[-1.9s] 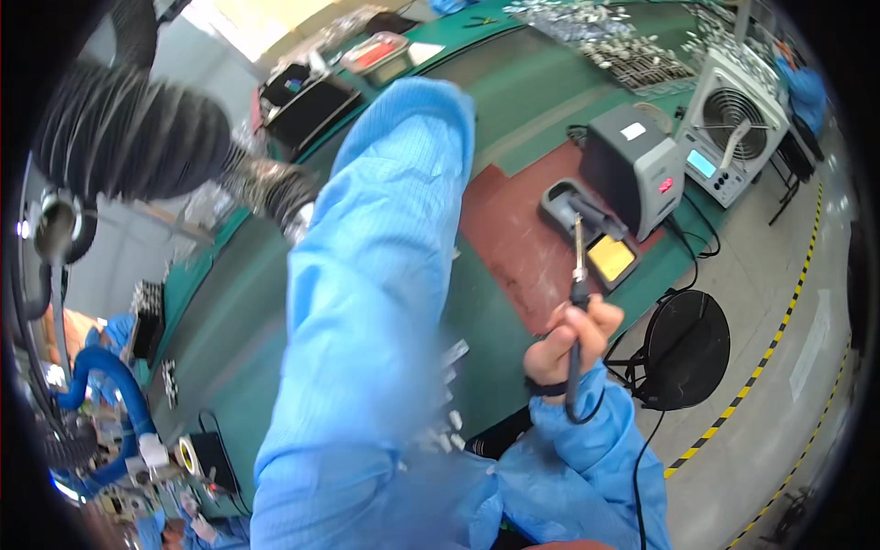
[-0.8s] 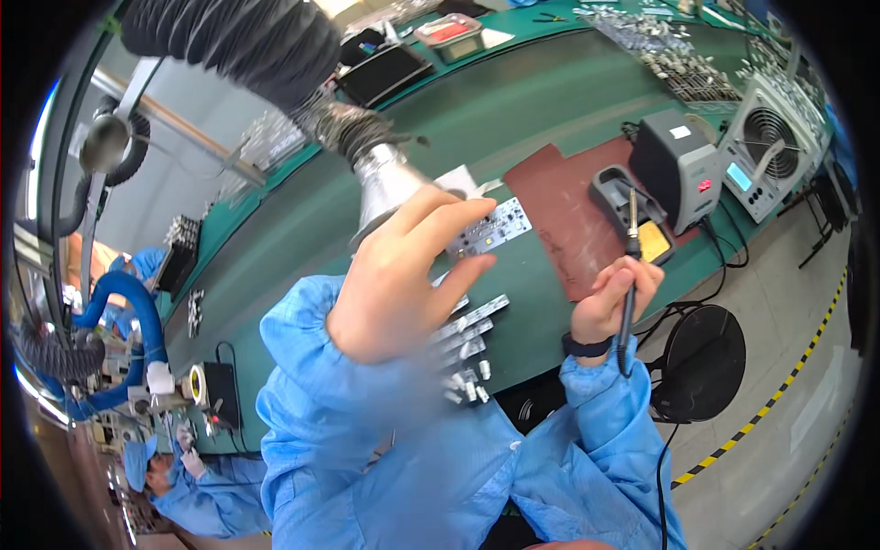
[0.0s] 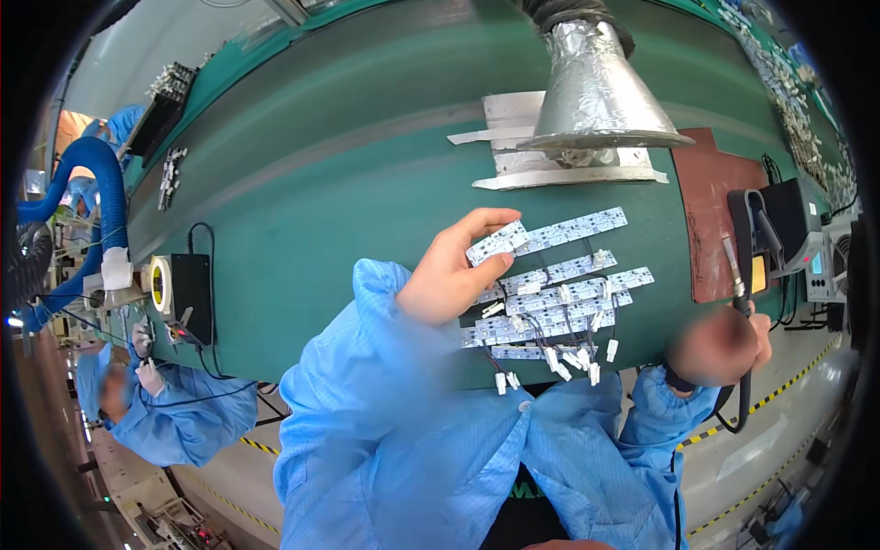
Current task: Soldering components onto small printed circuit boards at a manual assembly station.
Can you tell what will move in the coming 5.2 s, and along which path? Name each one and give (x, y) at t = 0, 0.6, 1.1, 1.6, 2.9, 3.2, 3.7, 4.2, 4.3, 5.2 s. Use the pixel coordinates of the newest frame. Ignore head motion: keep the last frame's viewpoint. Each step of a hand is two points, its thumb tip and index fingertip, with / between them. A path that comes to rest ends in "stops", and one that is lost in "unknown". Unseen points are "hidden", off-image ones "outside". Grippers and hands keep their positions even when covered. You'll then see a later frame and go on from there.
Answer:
black soldering iron: (741, 305) (602, 305) (588, 304) (587, 302) (621, 298) (660, 278) (697, 249) (607, 279) (600, 275) (584, 270)
small circuit board with wire connector: (496, 243) (494, 260) (497, 263) (498, 264) (495, 261) (410, 199) (317, 227) stops
left hand: (511, 261)/(521, 222) (505, 267)/(507, 228) (505, 273)/(508, 231) (507, 273)/(510, 232) (505, 268)/(503, 226) (422, 210)/(418, 185) (491, 260)/(485, 224) (510, 257)/(512, 228) stops
right hand: (762, 342)/(745, 320) (631, 327)/(618, 306) (614, 331)/(606, 311) (608, 324)/(604, 308) (655, 322)/(637, 305) (705, 287)/(678, 285) (737, 226)/(709, 246) (630, 285)/(623, 278) (632, 283)/(619, 277) (596, 272)/(600, 263)

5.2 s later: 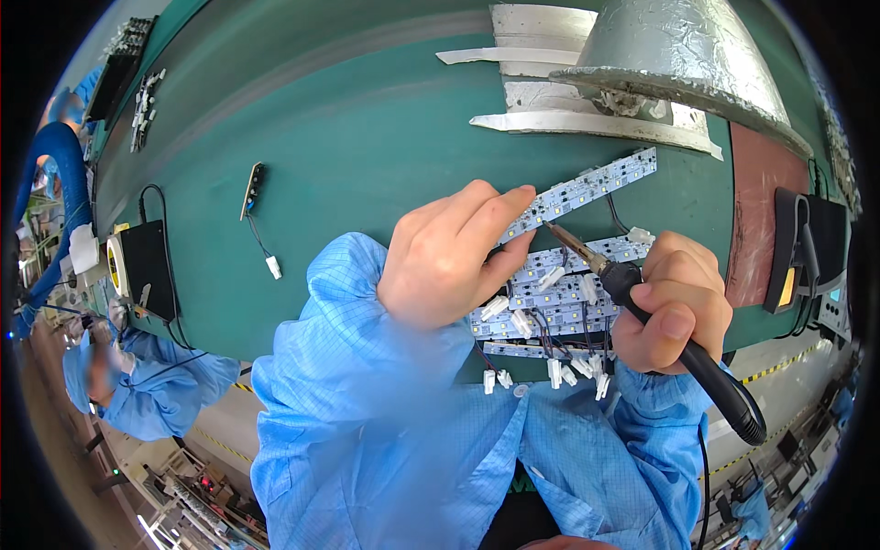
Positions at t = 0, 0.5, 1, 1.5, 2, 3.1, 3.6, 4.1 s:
black soldering iron: (633, 293) (632, 291) (703, 249) (696, 247) (693, 243) (742, 217) stops
right hand: (653, 307)/(654, 282) (668, 304)/(656, 284) (751, 246)/(718, 254) (732, 237)/(703, 247) (730, 228)/(701, 243) (763, 189)/(733, 196) (760, 184)/(731, 194) (761, 182)/(732, 195)

